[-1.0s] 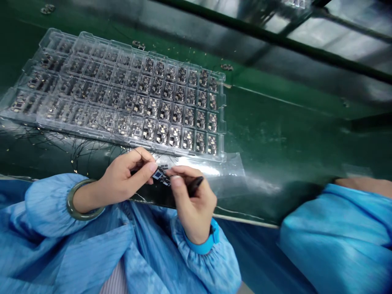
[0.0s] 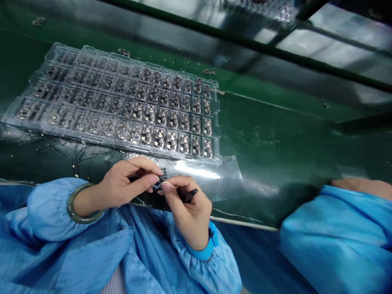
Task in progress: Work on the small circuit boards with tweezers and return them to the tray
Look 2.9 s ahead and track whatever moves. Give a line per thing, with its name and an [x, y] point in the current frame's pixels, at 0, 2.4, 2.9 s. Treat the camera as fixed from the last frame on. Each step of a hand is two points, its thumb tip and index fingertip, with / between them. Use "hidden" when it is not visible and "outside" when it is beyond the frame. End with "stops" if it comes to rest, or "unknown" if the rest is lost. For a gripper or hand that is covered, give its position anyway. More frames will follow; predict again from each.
black tweezers: [189, 195] [202, 175] [139, 148]
left hand: [155, 178]/[159, 175] [151, 171]/[162, 162] [145, 190]/[154, 192]
right hand: [163, 184]/[162, 187] [186, 166]/[186, 168] [134, 141]/[138, 132]

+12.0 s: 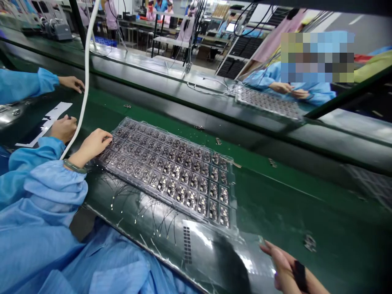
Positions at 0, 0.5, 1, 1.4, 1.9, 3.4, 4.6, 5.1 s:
black tweezers: hidden hidden [272, 284] [196, 235] [211, 238] [249, 285] [220, 248] [223, 249]
small circuit board: hidden hidden [130, 148] [178, 219] [183, 219] [186, 279] [183, 273] [183, 272]
clear plastic sheet with black pads: hidden hidden [224, 251] [224, 251] [224, 251] [227, 254] [224, 240] [223, 240]
left hand: [111, 138]/[111, 137] [112, 143]/[114, 140] [128, 150]/[128, 142] [173, 219]/[188, 206] [178, 212]/[178, 216] [180, 260]/[179, 265] [179, 257]/[177, 265] [179, 256]/[178, 265]

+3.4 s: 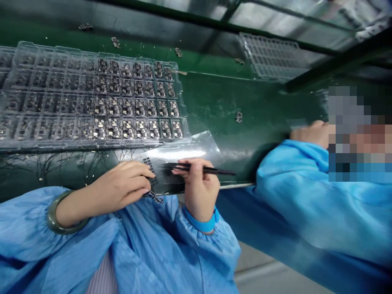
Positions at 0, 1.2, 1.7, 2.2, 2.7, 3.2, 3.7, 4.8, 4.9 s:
black tweezers: [202, 170] [177, 156] [179, 156] [187, 157] [189, 167] [181, 165] [180, 175] [164, 173] [166, 173]
small circuit board: [154, 197] [151, 194] [152, 193] [151, 192] [149, 174] [148, 172] [146, 170] [143, 168] [143, 168]
clear plastic sheet with black pads: [183, 158] [179, 148] [179, 149] [177, 150] [174, 155] stops
left hand: [145, 188]/[147, 191] [145, 185]/[146, 191] [144, 184]/[147, 190] [144, 183]/[146, 189] [140, 168]/[142, 174] [139, 168]/[143, 174] [139, 166]/[142, 173] [136, 162]/[136, 158] [136, 163]/[138, 157]
right hand: [196, 161]/[186, 161] [161, 149]/[163, 154] [162, 149]/[165, 153] [182, 148]/[179, 155] [174, 160]/[175, 160] [163, 158]/[165, 159] [153, 169]/[160, 165] [149, 169]/[149, 175] [149, 169]/[149, 175]

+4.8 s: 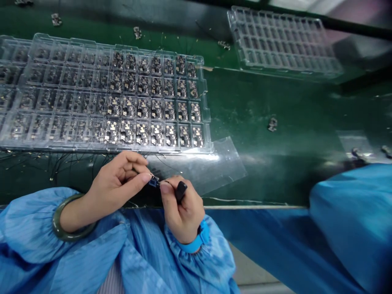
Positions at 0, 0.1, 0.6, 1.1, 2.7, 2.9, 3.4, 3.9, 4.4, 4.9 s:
black tweezers: [179, 191] [181, 191] [181, 201] [203, 115] hidden [256, 183] [213, 180] [203, 174] stops
small circuit board: [155, 182] [155, 182] [158, 194] hidden hidden hidden hidden hidden hidden hidden
clear plastic sheet with black pads: [201, 168] [201, 168] [201, 168] [201, 168] [201, 168] [201, 168] [209, 177] [208, 172] stops
left hand: [148, 174]/[148, 168] [147, 175]/[150, 169] [149, 183]/[150, 191] [150, 187]/[153, 155] [151, 205]/[155, 197] [152, 200]/[155, 195] [164, 203]/[171, 191] [162, 195]/[171, 189] stops
right hand: [162, 184]/[161, 191] [162, 183]/[161, 190] [162, 194]/[160, 195] unknown

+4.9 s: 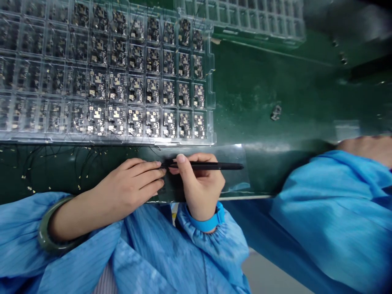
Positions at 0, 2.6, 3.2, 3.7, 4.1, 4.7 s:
black tweezers: [203, 166] [218, 181] [223, 184] [176, 198] [187, 185] [179, 184]
small circuit board: hidden hidden outside [139, 192] [143, 178] [140, 178]
right hand: [177, 156]/[184, 161] [197, 162]/[202, 171] [198, 165]/[203, 172] [143, 193]/[146, 184] [155, 174]/[153, 178] [149, 172]/[148, 177]

